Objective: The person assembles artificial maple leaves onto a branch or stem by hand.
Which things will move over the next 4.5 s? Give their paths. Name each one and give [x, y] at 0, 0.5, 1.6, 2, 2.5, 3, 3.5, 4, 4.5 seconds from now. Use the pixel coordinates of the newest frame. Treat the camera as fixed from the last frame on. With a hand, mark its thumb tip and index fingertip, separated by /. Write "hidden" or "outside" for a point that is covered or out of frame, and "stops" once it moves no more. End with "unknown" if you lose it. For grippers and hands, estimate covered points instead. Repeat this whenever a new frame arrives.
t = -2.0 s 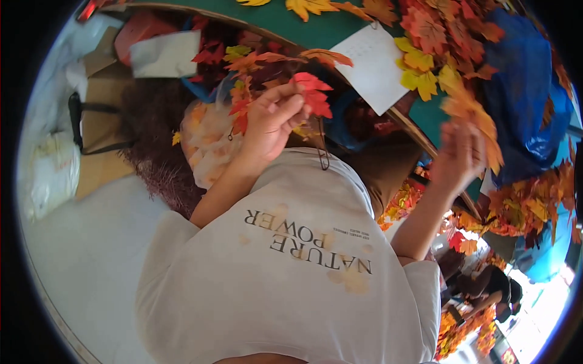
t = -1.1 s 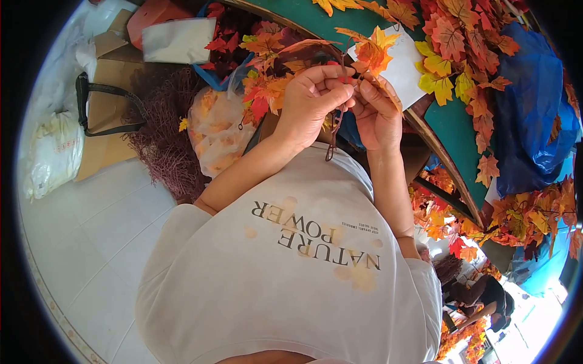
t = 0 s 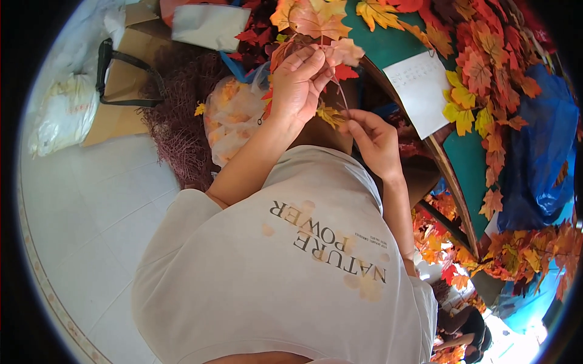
brown vine garland with maple leaves: [291, 59] [296, 78] [251, 56] [269, 78] [291, 72] [302, 72] [307, 77] [314, 81] [312, 82]
peach-orange maple leaf sprig: [323, 32] [324, 52] [246, 31] [283, 61] [301, 61] [311, 62] [311, 64] [328, 63] [332, 63]
yellow-green maple leaf sprig: hidden hidden hidden hidden [468, 105] [480, 108] [486, 101] [405, 96] [418, 83]
left hand: [317, 52]/[319, 48] [346, 95]/[353, 92] [274, 39]/[283, 31] [303, 70]/[305, 67] [316, 77]/[320, 73] [330, 83]/[338, 76] [359, 95]/[364, 76] [390, 97]/[392, 82] [398, 104]/[400, 83]
right hand: [352, 121]/[346, 112] [362, 107]/[358, 100] [340, 160]/[342, 130] [431, 114]/[432, 111] [491, 104]/[492, 96] [504, 101]/[506, 92] [491, 113]/[489, 106] [402, 111]/[399, 107] [412, 104]/[403, 103]

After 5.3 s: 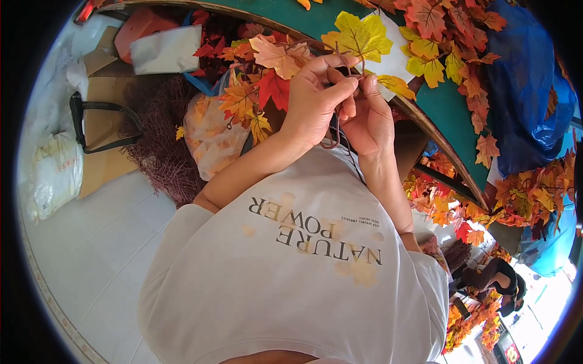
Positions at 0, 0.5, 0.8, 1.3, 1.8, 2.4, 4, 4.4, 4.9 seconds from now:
brown vine garland with maple leaves: [262, 84] [265, 84] [265, 85] [265, 86] [264, 80] [247, 75] [251, 74] [256, 74] [257, 76]
yellow-green maple leaf sprig: [368, 55] [372, 57] [378, 55] [379, 57] [389, 66] [247, 64] [276, 48] [281, 49] [286, 51]
yellow-orange maple leaf sprig with red tips: hidden hidden hidden hidden hidden hidden [352, 41] [361, 49] [373, 48]
left hand: [355, 81]/[355, 61] [358, 82]/[358, 64] [359, 83]/[359, 65] [358, 84]/[357, 68] [353, 80]/[353, 67] [297, 77]/[302, 67] [332, 71]/[332, 53] [340, 73]/[337, 56] [343, 74]/[342, 55]
right hand: [377, 76]/[359, 79] [376, 79]/[357, 79] [374, 79]/[370, 78] [376, 79]/[369, 80] [364, 81]/[362, 77] [317, 96]/[315, 75] [355, 63]/[347, 59] [357, 68]/[350, 62] [362, 71]/[358, 65]

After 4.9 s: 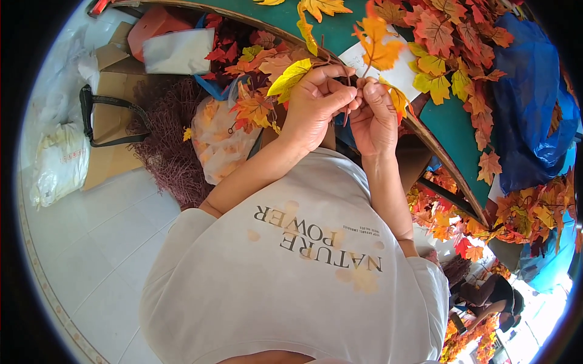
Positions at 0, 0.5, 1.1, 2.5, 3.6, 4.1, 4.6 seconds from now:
brown vine garland with maple leaves: [268, 86] [269, 88] [284, 79] [267, 68] [236, 74] [231, 76] [241, 88]
yellow-green maple leaf sprig: [297, 64] [299, 65] [295, 63] [268, 62] [228, 69] [221, 73] [246, 80]
yellow-orange maple leaf sprig with red tips: [381, 64] [373, 64] [376, 71] [314, 40] [249, 36] [251, 53] [278, 27]
rust-orange maple leaf sprig: hidden hidden hidden hidden [483, 24] [451, 23] [341, 55]
left hand: [351, 89]/[351, 70] [352, 91]/[352, 72] [347, 93]/[346, 76] [299, 80]/[303, 71] [268, 72]/[269, 68] [259, 79]/[260, 77] [304, 83]/[305, 78]
right hand: [369, 86]/[366, 80] [368, 87]/[369, 80] [360, 91]/[364, 84] [327, 103]/[325, 83] [492, 31]/[486, 27] [456, 41]/[449, 32] [334, 78]/[335, 75]

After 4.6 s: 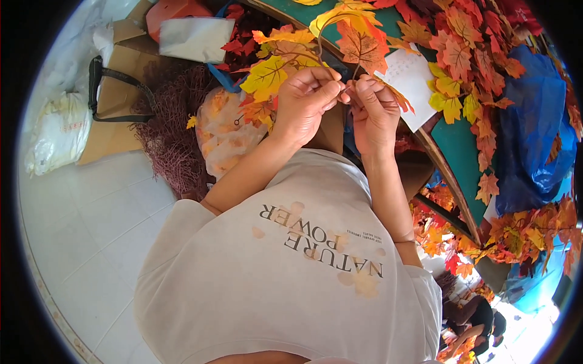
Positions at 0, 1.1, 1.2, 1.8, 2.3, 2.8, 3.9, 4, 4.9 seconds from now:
brown vine garland with maple leaves: [271, 77] [283, 80] [279, 79] [264, 67] [286, 64] [284, 67] [283, 76] [282, 77] [287, 79]
yellow-green maple leaf sprig: [278, 71] [293, 75] [287, 73] [239, 61] [264, 71] [261, 72] [266, 81] [266, 83] [273, 86]
yellow-orange maple leaf sprig with red tips: [319, 25] [338, 45] [337, 45] [292, 35] [316, 44] [300, 51] hidden hidden hidden
rust-orange maple leaf sprig: [372, 64] [379, 83] [378, 82] [333, 60] hidden hidden hidden hidden hidden
red and dark purple maple leaf sprig: hidden hidden hidden hidden [422, 3] outside [379, 64] [378, 65] [382, 73]
left hand: [334, 84]/[335, 80] [352, 93]/[349, 88] [349, 90]/[346, 86] [293, 59]/[300, 60] [324, 95]/[328, 94] [313, 86]/[321, 85] [361, 87]/[359, 68] [362, 88]/[360, 68] [368, 94]/[367, 74]
right hand: [362, 84]/[363, 81] [364, 96]/[365, 90] [359, 95]/[359, 91] [338, 106]/[337, 93] [332, 110]/[339, 97] [415, 3]/outside [378, 78]/[368, 78] [379, 79]/[367, 79] [381, 88]/[367, 86]

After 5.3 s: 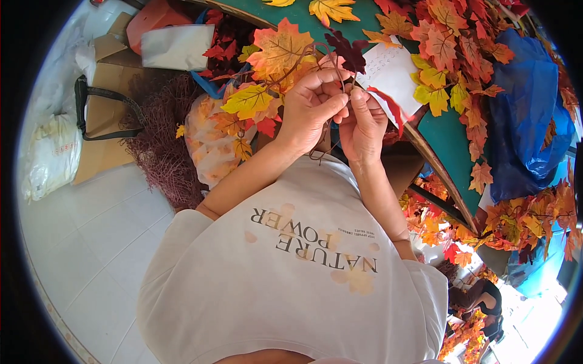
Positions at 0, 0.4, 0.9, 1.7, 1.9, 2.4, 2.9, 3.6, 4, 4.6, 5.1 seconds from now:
brown vine garland with maple leaves: [262, 89] [260, 90] [250, 82] [249, 80] [252, 74] [262, 73] [258, 73] [271, 71] [270, 81] stops
yellow-green maple leaf sprig: [250, 100] [248, 101] [231, 88] hidden hidden hidden hidden hidden hidden hidden hidden
red and dark purple maple leaf sprig: [364, 76] [362, 83] [314, 49] [226, 97] [224, 88] [225, 70] [217, 75] [275, 65] [285, 66] [302, 70] [309, 75]
orange maple leaf sprig: hidden hidden hidden [489, 119] [489, 119] [481, 105] [503, 111] [405, 68] [376, 76] [380, 78] [380, 81]
left hand: [345, 98]/[346, 76] [339, 96]/[340, 77] [304, 70]/[304, 64] [246, 91]/[249, 88] [253, 93]/[255, 88] [257, 93]/[261, 83] [245, 87]/[247, 80] [331, 89]/[335, 78] [344, 93]/[339, 76] [352, 96]/[349, 77] [353, 98]/[350, 80]
right hand: [358, 90]/[350, 92] [353, 95]/[345, 95] [315, 117]/[314, 105] [389, 147]/[393, 138] [491, 134]/[496, 127] [477, 122]/[480, 105] [499, 117]/[496, 110] [403, 84]/[411, 81] [369, 93]/[365, 81] [377, 91]/[371, 83] [370, 94]/[375, 83]

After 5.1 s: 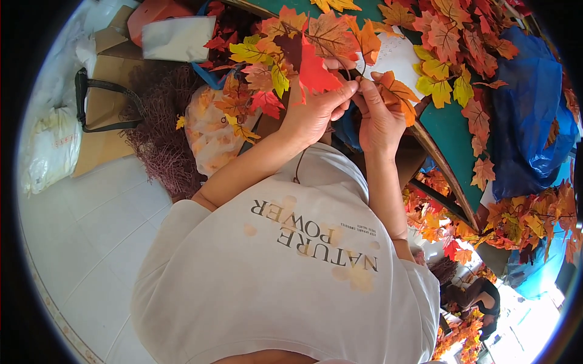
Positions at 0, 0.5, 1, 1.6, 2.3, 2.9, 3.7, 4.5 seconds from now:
brown vine garland with maple leaves: [271, 71] [274, 70] [275, 69] [275, 70] [278, 66] [265, 54] [257, 67] [252, 60]
red and dark purple maple leaf sprig: [308, 62] [301, 67] [319, 62] [318, 64] [282, 73] [217, 61] [240, 84] [237, 82]
orange maple leaf sprig: [381, 69] [380, 73] [382, 79] [379, 82] [361, 77] [279, 34] [257, 48] [249, 40]
left hand: [353, 86]/[350, 68] [346, 85]/[347, 72] [350, 86]/[356, 73] [347, 86]/[354, 70] [332, 89]/[336, 73] [268, 57]/[274, 56] [266, 74]/[276, 72] [261, 74]/[271, 74]
right hand: [371, 83]/[376, 72] [358, 90]/[367, 78] [360, 89]/[372, 83] [359, 89]/[369, 80] [345, 87]/[344, 81] [302, 109]/[306, 94] [422, 122]/[427, 111] [412, 53]/[414, 36]

